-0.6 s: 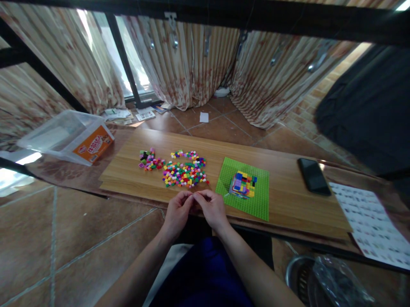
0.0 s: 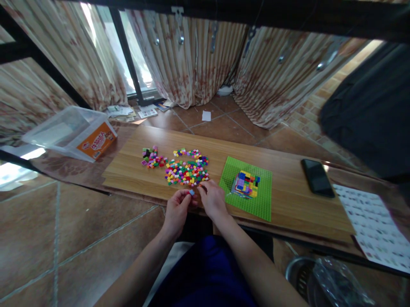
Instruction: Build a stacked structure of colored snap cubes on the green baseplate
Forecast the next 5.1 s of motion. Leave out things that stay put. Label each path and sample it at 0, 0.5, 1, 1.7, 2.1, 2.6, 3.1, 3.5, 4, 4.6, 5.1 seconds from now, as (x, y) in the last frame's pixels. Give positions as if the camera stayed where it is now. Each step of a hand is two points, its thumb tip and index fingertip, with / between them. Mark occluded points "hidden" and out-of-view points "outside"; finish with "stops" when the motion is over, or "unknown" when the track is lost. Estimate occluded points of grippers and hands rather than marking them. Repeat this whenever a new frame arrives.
light blue cube: (192, 193) (197, 193) (259, 190) (250, 177) (251, 179) (251, 179) (248, 177) (247, 176) hidden hidden hidden
red cube: hidden hidden (207, 198) (212, 201) (211, 199) (210, 200) (213, 201) (224, 192) (233, 192) (248, 195) (258, 181)
left hand: (194, 194)/(191, 193) (201, 197)/(200, 196) (210, 198)/(206, 196) (216, 203)/(211, 201) (216, 202)/(210, 200) (214, 202)/(209, 201) (218, 204)/(212, 201) (228, 195)/(223, 190) (240, 194)/(233, 187) (252, 197)/(251, 189) (243, 193)/(241, 183)
right hand: (200, 187)/(198, 187) (198, 194)/(196, 194) (261, 191)/(257, 190) (251, 178)/(249, 178) (254, 182)/(250, 179) (254, 180)/(249, 179) (251, 180)/(245, 180) (250, 179)/(243, 179) (253, 184)/(246, 179) (251, 203)/(248, 193) (259, 185)/(254, 181)

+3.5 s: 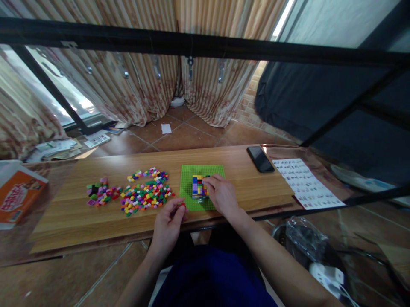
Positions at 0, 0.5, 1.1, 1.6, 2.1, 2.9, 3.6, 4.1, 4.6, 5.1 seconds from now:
red cube: (184, 205) (191, 201) (202, 200) (212, 182) (205, 180) (208, 178) hidden hidden hidden hidden
left hand: (186, 207)/(185, 202) (195, 202)/(192, 196) (204, 201)/(206, 192) (199, 199)/(198, 190) (199, 202)/(198, 188) (197, 203)/(198, 189) (194, 203)/(195, 189) (144, 220)/(144, 213) (134, 217)/(130, 206) (143, 208)/(143, 199)
right hand: (205, 182)/(201, 184) (207, 187)/(201, 184) (206, 207)/(202, 199) (213, 186)/(209, 184) (208, 184)/(204, 180) (206, 180)/(208, 176) (211, 181)/(211, 178) (187, 220)/(182, 217) (158, 209)/(155, 212) (154, 197)/(151, 195)

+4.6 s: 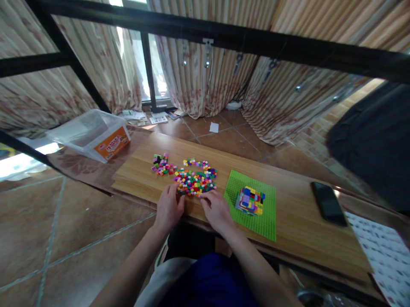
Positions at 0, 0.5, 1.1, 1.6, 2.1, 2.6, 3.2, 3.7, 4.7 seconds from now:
green cube: hidden hidden hidden (224, 202) (255, 221) (270, 198) (265, 196) (264, 196) hidden
left hand: (182, 196)/(181, 185) (191, 192)/(193, 184) (196, 185)/(198, 183) (223, 197)/(223, 198) (255, 216)/(257, 215) (251, 195)/(252, 190) (250, 196)/(254, 190) (250, 196)/(254, 190) (221, 191)/(221, 182)
right hand: (203, 199)/(199, 200) (201, 186)/(198, 183) (203, 185)/(201, 185) (221, 204)/(219, 201) (258, 226)/(253, 222) (273, 200)/(269, 202) (265, 197)/(267, 198) (266, 196)/(267, 198) (288, 203)/(284, 210)

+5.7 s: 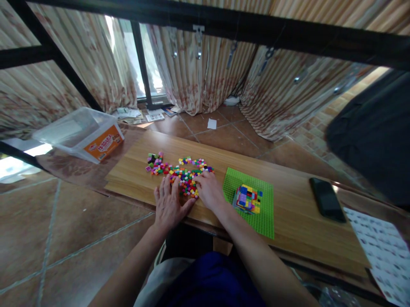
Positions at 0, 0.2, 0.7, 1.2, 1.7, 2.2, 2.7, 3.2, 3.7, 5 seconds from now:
yellow cube: hidden hidden (195, 187) (219, 218) (258, 226) (279, 208) (266, 198) (262, 196) (262, 195) hidden
left hand: (193, 198)/(179, 178) (193, 199)/(180, 179) (189, 194)/(182, 182) (220, 218)/(218, 225) (220, 211)/(216, 217) (200, 181)/(196, 182) (208, 182)/(205, 179) (237, 194)/(236, 190) (246, 204)/(250, 195) (180, 192)/(167, 176)
right hand: (198, 184)/(192, 182) (195, 185)/(191, 182) (195, 189)/(194, 188) (219, 221)/(214, 219) (257, 229)/(253, 223) (282, 213)/(277, 207) (271, 203)/(264, 200) (265, 199)/(260, 197) (263, 196)/(263, 194) (212, 209)/(212, 195)

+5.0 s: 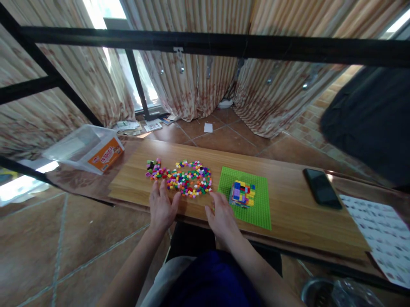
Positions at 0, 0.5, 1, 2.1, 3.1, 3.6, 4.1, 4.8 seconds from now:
yellow cube: hidden hidden hidden (218, 204) (250, 192) (250, 192) (250, 191) hidden
left hand: (178, 193)/(165, 180) (193, 186)/(183, 174) (169, 178)/(171, 173) (217, 207)/(219, 204) (237, 203)/(242, 191) (238, 203)/(245, 192) (236, 203)/(244, 191) (225, 200)/(231, 187)
right hand: (209, 206)/(208, 194) (199, 193)/(197, 183) (197, 199)/(193, 193) (221, 205)/(218, 205) (252, 194)/(246, 192) (250, 192)/(249, 191) (251, 190)/(253, 188) (265, 194)/(261, 194)

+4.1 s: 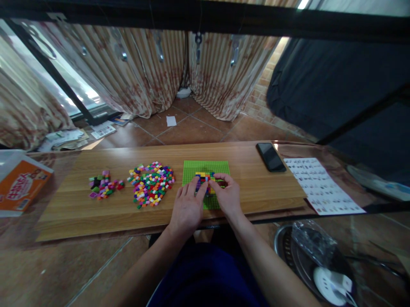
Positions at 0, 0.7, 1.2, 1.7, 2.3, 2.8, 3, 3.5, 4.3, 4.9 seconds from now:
yellow cube: hidden hidden hidden hidden hidden hidden hidden (201, 203) (214, 189) (209, 185)
left hand: (200, 197)/(206, 183) (186, 199)/(190, 183) (125, 196)/(127, 189) (127, 186)/(131, 180) (124, 178)/(129, 172) (128, 176)/(133, 174) (126, 176)/(130, 175) (199, 206)/(202, 205) (199, 199)/(203, 192) (200, 198)/(207, 186)
right hand: (211, 180)/(213, 177) (222, 181)/(221, 181) (236, 190)/(236, 189) (232, 192)/(232, 191) (231, 192)/(232, 191) (231, 192)/(232, 191) (231, 192)/(231, 191) (229, 195)/(226, 192) (216, 193)/(211, 192) (209, 187)/(209, 185)

